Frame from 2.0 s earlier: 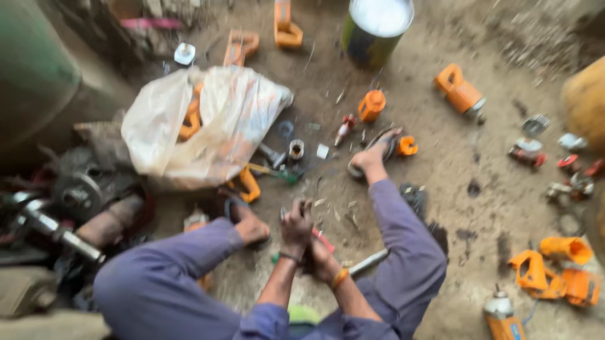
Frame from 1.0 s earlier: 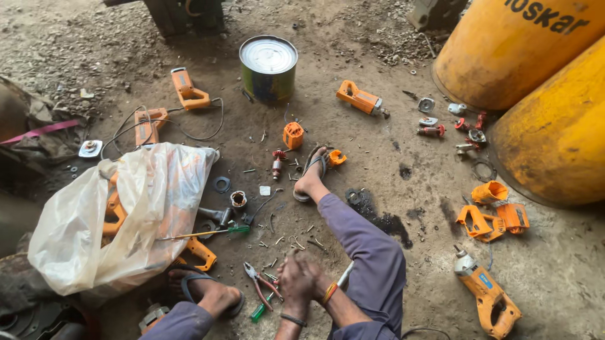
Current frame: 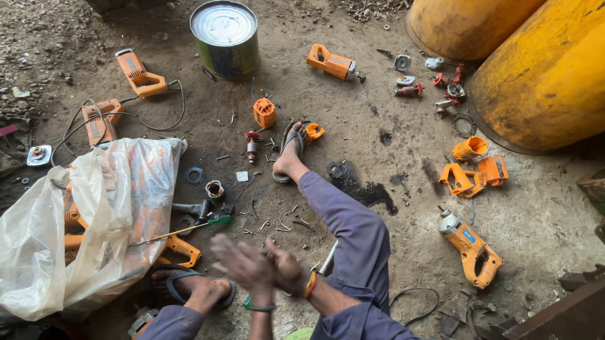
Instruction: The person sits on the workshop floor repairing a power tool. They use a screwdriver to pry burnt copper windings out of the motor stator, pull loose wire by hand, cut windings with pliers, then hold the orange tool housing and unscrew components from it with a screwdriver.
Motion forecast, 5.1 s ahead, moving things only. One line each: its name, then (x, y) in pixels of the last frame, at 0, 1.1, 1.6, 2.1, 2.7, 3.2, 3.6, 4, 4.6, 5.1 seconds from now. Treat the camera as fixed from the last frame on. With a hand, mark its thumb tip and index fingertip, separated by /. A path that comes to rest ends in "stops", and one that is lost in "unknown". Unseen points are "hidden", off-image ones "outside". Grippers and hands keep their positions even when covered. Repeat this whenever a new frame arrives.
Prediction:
motor stator with copper windings: (289, 287) (289, 287) (289, 287) (289, 287) (289, 287) (284, 277) (278, 266) (280, 220) (295, 208) (324, 193)
short green-handled screwdriver: (249, 301) (249, 301) (249, 301) (249, 301) (249, 301) (249, 301) (263, 274) (275, 288) (274, 272) (271, 252)
pliers with dark red-brown handles: (246, 270) (246, 270) (245, 268) (244, 266) (236, 266) (234, 266) (238, 269) stops
left hand: (248, 245)/(224, 236) (221, 248)/(232, 241) (248, 255)/(247, 250) (284, 271)/(253, 266) (240, 262)/(245, 277) (244, 280)/(242, 284) (248, 291)/(248, 287) (273, 303)/(274, 308) (266, 292)/(264, 280) (261, 274)/(258, 268)
right hand: (268, 241)/(242, 249) (430, 140)/(408, 136) (245, 265)/(235, 255) (259, 234)/(256, 227) (278, 218)/(279, 217) (276, 287)/(277, 277) (254, 253)/(251, 264) (277, 205)/(263, 210) (302, 193)/(291, 197) (326, 180)/(309, 189)

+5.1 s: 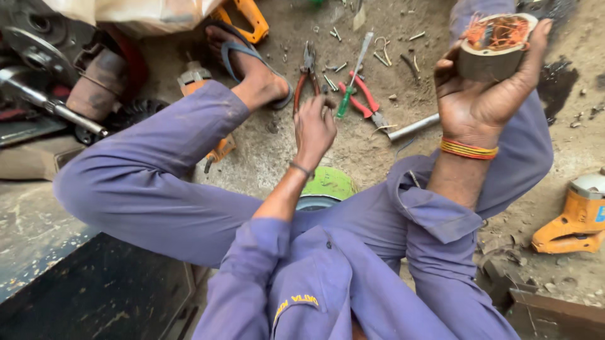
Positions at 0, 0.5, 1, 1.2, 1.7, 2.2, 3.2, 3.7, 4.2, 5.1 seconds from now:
motor stator with copper windings: (496, 46) (457, 41) (484, 60) (491, 67) (496, 43) (457, 45) (422, 48) (423, 40) (447, 73) (446, 53)
long screwdriver with yellow-sleeved shaft: outside outside (446, 91) (451, 119) (416, 109) (365, 104) (334, 114) (340, 111) (376, 142) (384, 122)
left hand: (330, 110)/(329, 100) outside (373, 124)/(377, 119) (379, 145)/(382, 147) (344, 137)/(354, 134) (324, 141)/(335, 143) (328, 137)/(339, 151) (334, 135)/(347, 149) (358, 171)/(365, 169) (374, 143)/(374, 153)
right hand: (550, 32)/(491, 29) (513, 14)/(463, 14) (556, 43)/(479, 42) (578, 56)/(492, 49) (456, 65)/(541, 18) (414, 62)/(503, 15) (405, 61)/(433, 10) (388, 63)/(436, 4) (478, 53)/(462, 40) (493, 29)/(478, 19)

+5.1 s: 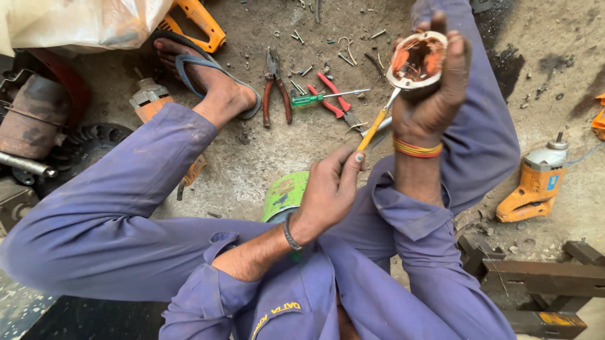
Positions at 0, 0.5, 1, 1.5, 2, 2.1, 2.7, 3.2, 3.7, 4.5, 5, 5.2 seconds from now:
motor stator with copper windings: (418, 62) (450, 67) (445, 64) (449, 54) (464, 57) (465, 50) (489, 69) (481, 72) (490, 73) (481, 65) (457, 62) (416, 81)
long screwdriver with yellow-sleeved shaft: (369, 137) (388, 138) (393, 136) (381, 125) (349, 124) (357, 106) (351, 111) (439, 145) (435, 141) (468, 149) (454, 174) (504, 223)
left hand: (360, 155)/(360, 165) (378, 151)/(373, 149) (386, 147)/(379, 161) (371, 157)/(366, 141) (323, 148)/(314, 139) (336, 145)/(320, 135) (348, 147)/(335, 132) (364, 224)/(372, 194) (367, 231)/(371, 200) (400, 246)/(393, 210) outside/(357, 273) outside/(397, 323)
right hand: (463, 43)/(447, 32) (512, 52)/(466, 43) (507, 40)/(452, 38) (513, 37)/(461, 34) (513, 40)/(479, 23) (513, 38)/(482, 21) (540, 49)/(499, 37) (524, 60)/(490, 43) (536, 65)/(510, 56) (531, 57)/(504, 40) (443, 82)/(456, 29) (400, 113)/(399, 61)

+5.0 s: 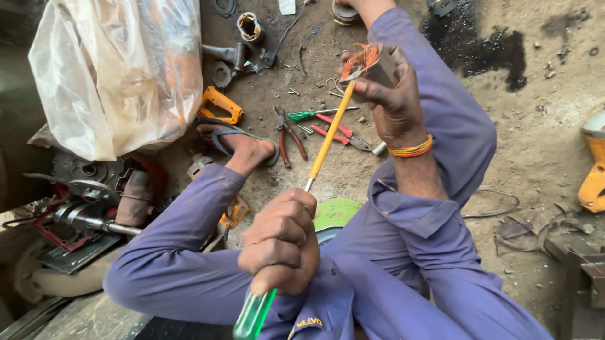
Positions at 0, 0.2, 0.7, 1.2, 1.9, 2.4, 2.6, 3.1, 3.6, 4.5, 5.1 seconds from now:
motor stator with copper windings: (368, 66) (342, 92) (323, 105) (321, 108) (326, 105) (323, 107) (334, 98) (399, 70) (378, 90) (369, 94) (419, 71)
long screwdriver with yellow-sleeved shaft: (324, 149) (312, 168) (287, 175) (274, 169) (296, 165) (321, 179) (323, 175) (341, 144) (318, 150) (317, 152) (371, 129)
left hand: (265, 298)/(302, 256) (312, 322)/(310, 283) (283, 304)/(289, 272) (156, 291)/(220, 255) (300, 313)/(303, 259) (362, 321)/(332, 271) (360, 303)/(333, 256) (298, 217)/(297, 206) (263, 215)/(262, 215) (278, 208)/(283, 217) (338, 182)/(337, 196)
right hand: (355, 85)/(362, 43) (335, 120)/(325, 82) (306, 134)/(312, 102) (307, 138)/(305, 106) (308, 130)/(309, 105) (309, 137)/(309, 111) (313, 122)/(321, 94) (355, 79)/(399, 41) (349, 130)/(352, 68) (346, 129)/(349, 83) (449, 29)/(402, 49)

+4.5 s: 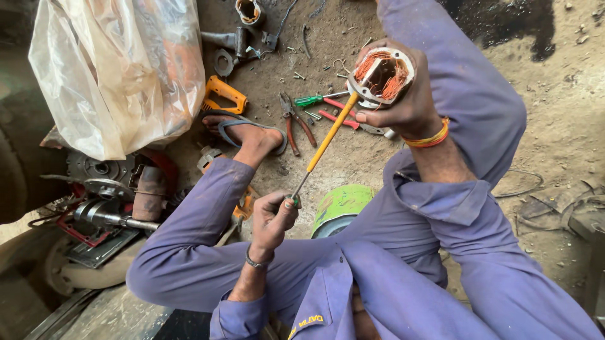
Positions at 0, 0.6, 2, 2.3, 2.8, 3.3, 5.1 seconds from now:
motor stator with copper windings: (382, 76) (436, 46) (395, 60) (386, 60) (347, 73) (309, 68) hidden
long screwdriver with yellow-sleeved shaft: (327, 140) (383, 112) (380, 79) (370, 84) (332, 97) (306, 84) (316, 67)
left hand: (290, 199)/(296, 208) (350, 170)/(349, 183) (352, 138)/(344, 169) (346, 137)/(336, 169) (322, 145)/(318, 168) (319, 99)/(308, 92) (354, 74)/(345, 69)
right hand: (358, 116)/(359, 66) outside/(418, 23) (430, 5)/(384, 25) (406, 21)/(379, 32) (353, 38)/(341, 56) (300, 47)/(309, 50) unknown

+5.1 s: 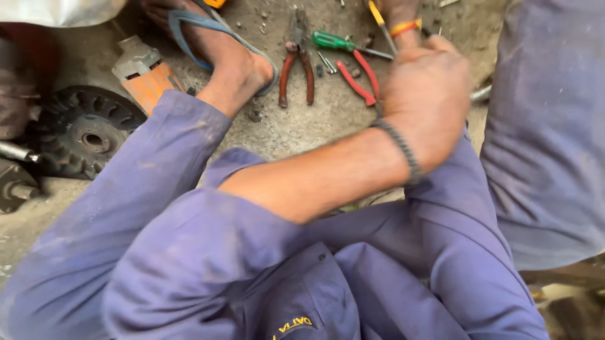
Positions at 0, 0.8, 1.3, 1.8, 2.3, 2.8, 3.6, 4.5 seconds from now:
motor stator with copper windings: hidden hidden outside (547, 247) (543, 336) (491, 171) (485, 164) (485, 165)
long screwdriver with yellow-sleeved shaft: (384, 26) (354, 46) (374, 55) (405, 126) (410, 192) (419, 182) (443, 158) (424, 157)
left hand: (430, 76)/(423, 61) (351, 130)/(347, 99) (359, 137)/(358, 121) (331, 215)/(338, 206) (389, 220)/(391, 219) (398, 214)/(384, 226) (440, 176)/(446, 168) (412, 182)/(393, 196)

